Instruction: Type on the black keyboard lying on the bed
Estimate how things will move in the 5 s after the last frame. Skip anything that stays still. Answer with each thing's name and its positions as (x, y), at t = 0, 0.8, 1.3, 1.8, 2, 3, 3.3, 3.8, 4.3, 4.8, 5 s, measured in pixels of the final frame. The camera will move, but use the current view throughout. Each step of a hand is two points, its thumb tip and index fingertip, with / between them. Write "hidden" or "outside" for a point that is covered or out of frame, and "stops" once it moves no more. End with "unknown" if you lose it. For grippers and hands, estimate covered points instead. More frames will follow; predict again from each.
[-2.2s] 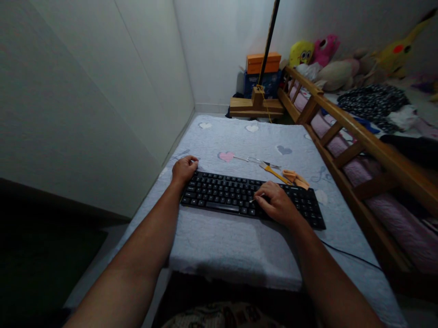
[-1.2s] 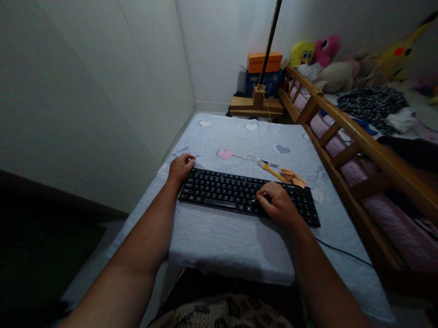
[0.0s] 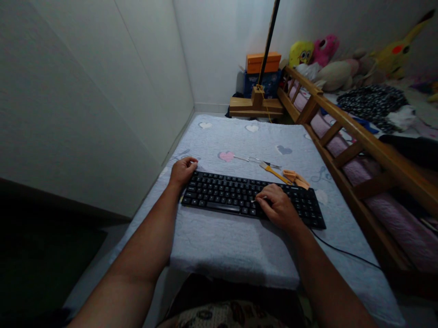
right hand: (259, 199)/(257, 203) (257, 201)/(256, 206) (257, 202)/(256, 207) (257, 200)/(256, 204) (257, 199)/(255, 203) (251, 200)/(249, 203) (251, 203)/(249, 207) (251, 199)/(248, 203) (251, 203)/(249, 208) (257, 202)/(256, 208) (257, 201)/(256, 206)

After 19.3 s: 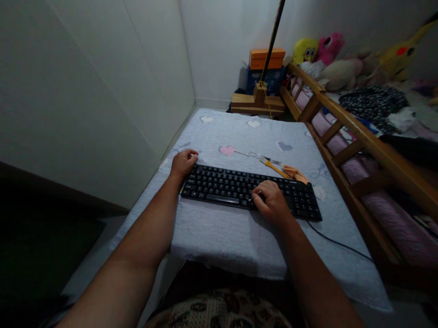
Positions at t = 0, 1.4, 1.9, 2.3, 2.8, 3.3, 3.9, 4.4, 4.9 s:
small white cotton swab: (255, 195) (250, 192) (250, 196) (250, 194) (250, 191) stops
right hand: (254, 195)/(254, 200) (251, 192)/(248, 194) (250, 195)/(249, 199) (251, 192)/(248, 196) (249, 191)/(247, 193) (246, 188)/(244, 192) (245, 189)/(242, 193) (247, 189)/(245, 193) (249, 189)/(247, 193)

